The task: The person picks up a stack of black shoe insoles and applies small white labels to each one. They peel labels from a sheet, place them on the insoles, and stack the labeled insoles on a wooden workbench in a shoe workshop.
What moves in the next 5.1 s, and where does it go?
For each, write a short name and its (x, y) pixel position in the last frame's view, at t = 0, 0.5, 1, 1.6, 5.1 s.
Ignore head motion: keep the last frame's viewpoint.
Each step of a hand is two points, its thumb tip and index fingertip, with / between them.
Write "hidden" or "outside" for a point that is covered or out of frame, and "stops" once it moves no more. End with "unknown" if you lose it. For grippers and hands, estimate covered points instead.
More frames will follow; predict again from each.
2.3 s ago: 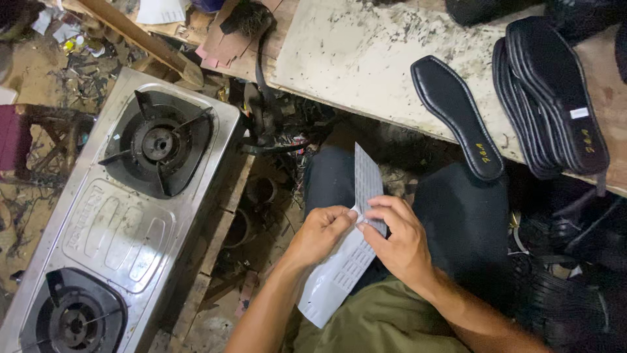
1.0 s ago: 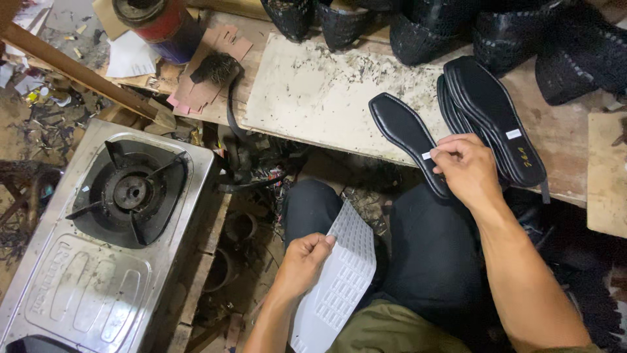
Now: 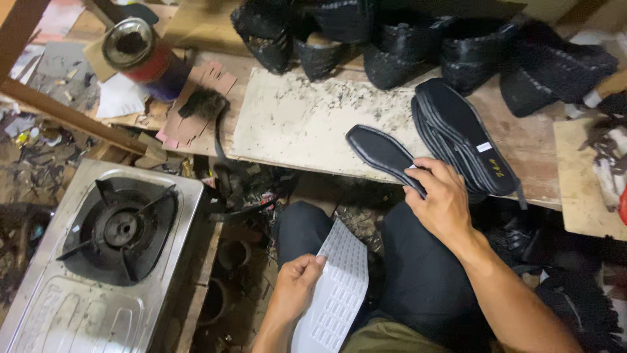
white label sheet: (333, 289) (338, 278) (336, 271) (334, 266) hidden
small white label: (445, 153) (469, 145) (442, 157) hidden hidden
single black insole: (394, 162) (457, 126) (431, 143) hidden hidden
stack of black insoles with white labels: (462, 137) (462, 137) (468, 144) (442, 136) hidden
left hand: (321, 259)/(320, 277) (319, 263)/(323, 275) (314, 259)/(318, 266) (314, 255)/(318, 261) unknown
right hand: (408, 189)/(410, 171) (476, 147)/(482, 139) (441, 169)/(471, 129) (420, 183)/(456, 120) outside

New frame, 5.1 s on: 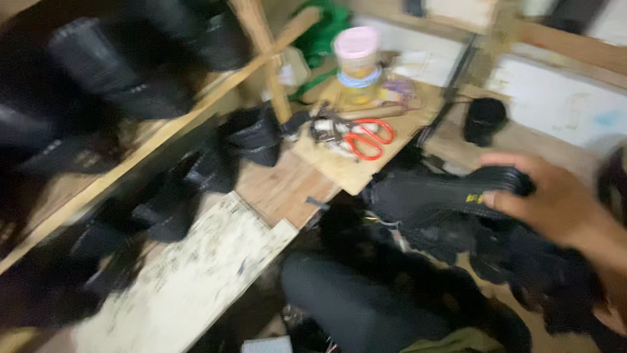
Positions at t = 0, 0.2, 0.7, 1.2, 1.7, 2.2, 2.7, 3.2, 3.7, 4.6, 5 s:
stack of black insoles with gold logo: (446, 194) (351, 246) outside outside outside (267, 346) (267, 343) (256, 344) (261, 327) (208, 232) (211, 232)
right hand: (487, 199)/(487, 164) (407, 228)/(389, 206) (307, 352)/(295, 333) outside/(294, 335) (312, 344)/(296, 326) (314, 351)/(291, 321) (311, 343)/(292, 313) outside/(276, 314) (303, 312)/(290, 300) (253, 253)/(244, 237) outside/(285, 346)

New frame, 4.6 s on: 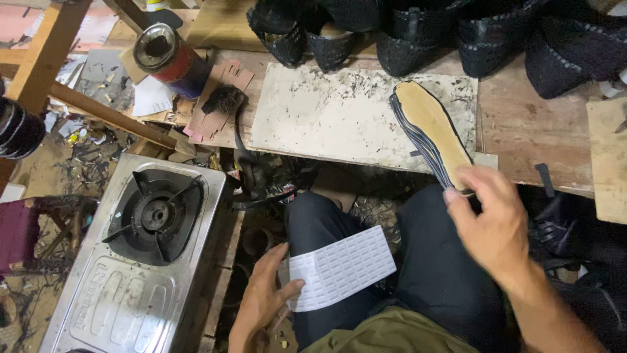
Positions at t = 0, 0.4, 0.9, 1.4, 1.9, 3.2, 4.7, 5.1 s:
white label sheet: (340, 268) (325, 268) (343, 267) (329, 270) (344, 265) (379, 262) (400, 254) (406, 257)
stack of black insoles with gold logo: (432, 135) (434, 138) (434, 138) (448, 125) (440, 131) (442, 139) stops
left hand: (302, 281)/(287, 250) (324, 271)/(310, 271) (330, 253)/(321, 260) (309, 261)/(303, 267) (321, 240)/(320, 243) (372, 274)/(385, 274) (376, 246)/(372, 253) (378, 243)/(376, 249)
right hand: (448, 198)/(458, 177) (368, 313)/(367, 266) (419, 215)/(422, 189) (472, 166)/(482, 139) (450, 197)/(455, 177) (388, 277)/(385, 263) (403, 285)/(401, 269) (400, 292)/(385, 270)

